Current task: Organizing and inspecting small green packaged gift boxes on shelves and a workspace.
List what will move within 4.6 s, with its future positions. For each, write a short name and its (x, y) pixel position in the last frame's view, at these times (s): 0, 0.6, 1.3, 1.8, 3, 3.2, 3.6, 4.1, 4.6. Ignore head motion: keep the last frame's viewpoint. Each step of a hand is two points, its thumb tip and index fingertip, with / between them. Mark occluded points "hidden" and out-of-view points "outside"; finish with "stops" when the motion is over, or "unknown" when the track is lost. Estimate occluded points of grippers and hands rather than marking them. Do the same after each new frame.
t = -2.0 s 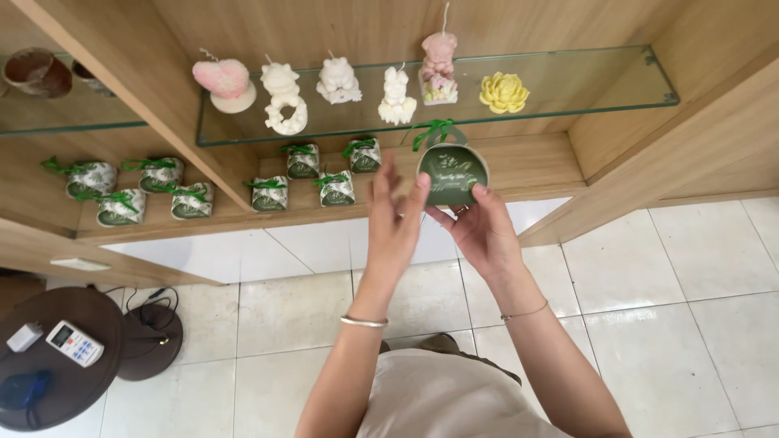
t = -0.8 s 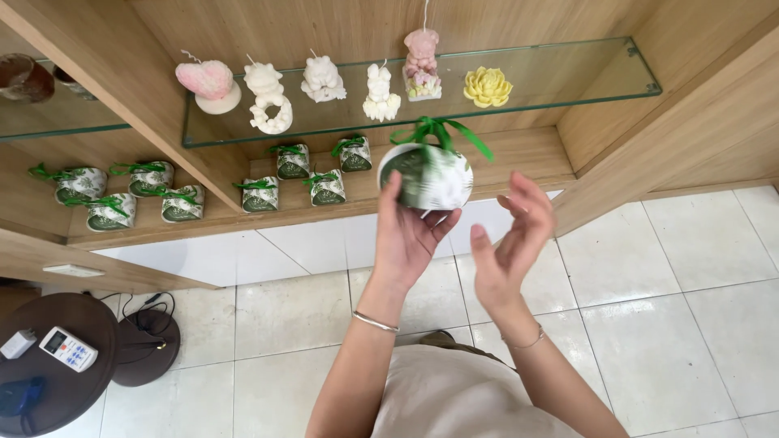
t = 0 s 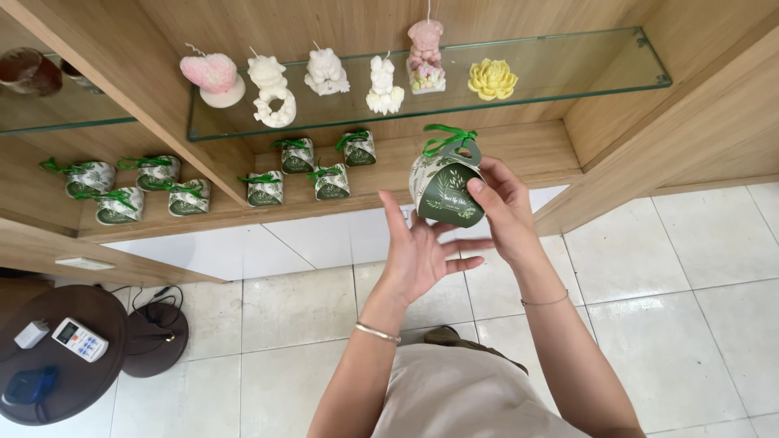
green gift box with ribbon: (447, 189) (432, 197) (616, 249) outside outside outside outside outside outside
left hand: (383, 194)/(450, 193) (411, 209)/(405, 181) (598, 252)/(588, 220) outside outside outside outside outside outside
right hand: (473, 182)/(468, 159) (468, 187)/(463, 156) (661, 223)/(651, 227) outside outside outside outside outside outside

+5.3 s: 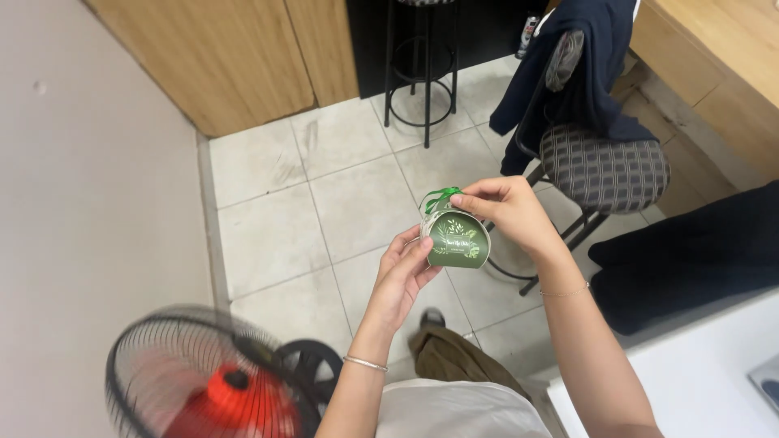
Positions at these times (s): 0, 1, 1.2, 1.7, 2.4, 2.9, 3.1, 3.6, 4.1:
green gift box with ribbon: (455, 237) outside outside outside outside outside outside outside outside
left hand: (423, 239)/(426, 226) outside outside outside outside outside outside outside outside
right hand: (457, 200)/(453, 201) outside outside outside outside outside outside outside outside

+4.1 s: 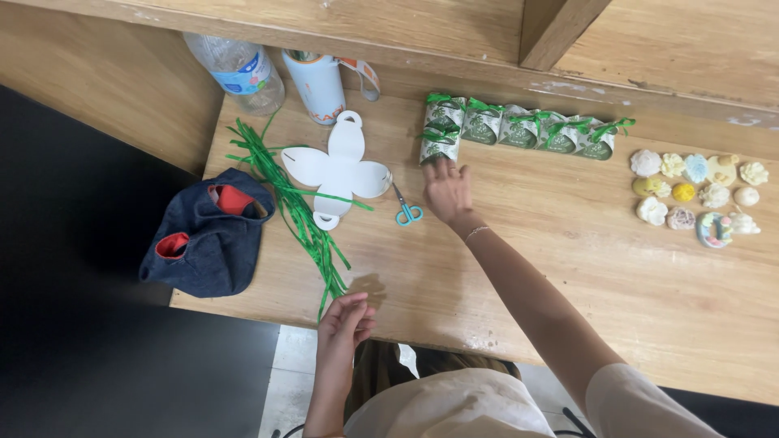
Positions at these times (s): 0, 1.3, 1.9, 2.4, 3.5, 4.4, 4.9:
left hand: (361, 305)/(364, 297) outside outside outside outside outside outside
right hand: (431, 185)/(428, 167) outside outside outside outside outside outside

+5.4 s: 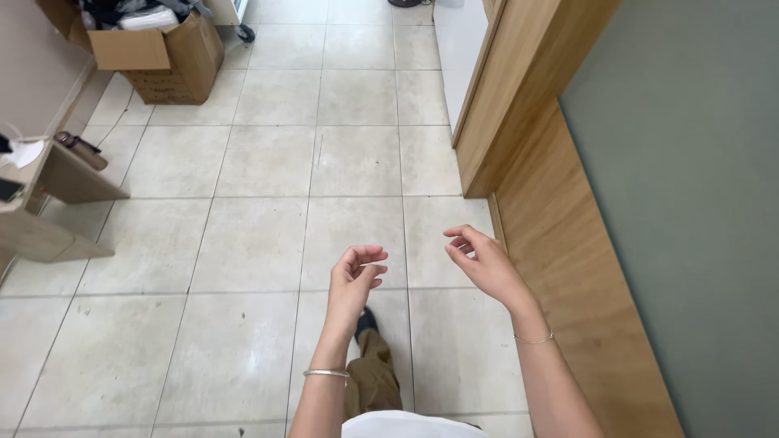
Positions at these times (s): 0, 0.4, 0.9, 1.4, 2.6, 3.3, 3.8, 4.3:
left hand: (377, 264)/(379, 251) (367, 85)/(372, 83) outside outside outside outside outside outside
right hand: (448, 246)/(446, 236) (430, 88)/(432, 85) outside outside outside outside outside outside

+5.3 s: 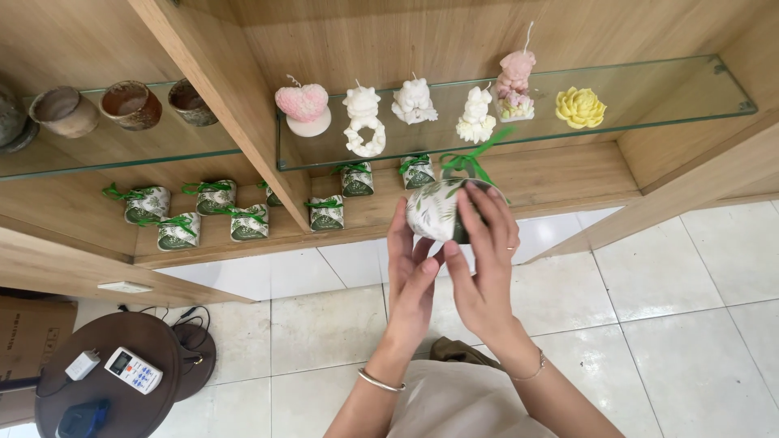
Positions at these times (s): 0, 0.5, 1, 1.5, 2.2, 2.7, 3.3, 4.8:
green gift box with ribbon: (448, 211) (437, 211) (457, 225) (521, 233) outside outside outside outside
left hand: (437, 259)/(405, 200) (401, 229)/(403, 195) (425, 243)/(421, 198) (469, 246)/(448, 197) outside outside outside outside
right hand: (450, 243)/(463, 194) (456, 265)/(514, 212) (489, 249)/(472, 210) (544, 261)/(550, 225) outside outside outside outside

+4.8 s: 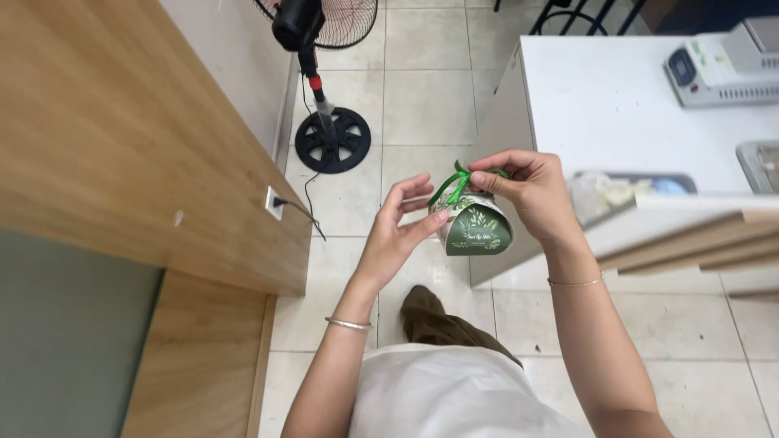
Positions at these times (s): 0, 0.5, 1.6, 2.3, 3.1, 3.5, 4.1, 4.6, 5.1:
green gift box with ribbon: (472, 223) outside outside outside outside outside outside outside outside
left hand: (442, 217)/(428, 178) outside outside outside outside outside outside outside outside
right hand: (477, 175)/(473, 166) outside outside outside outside outside outside outside outside

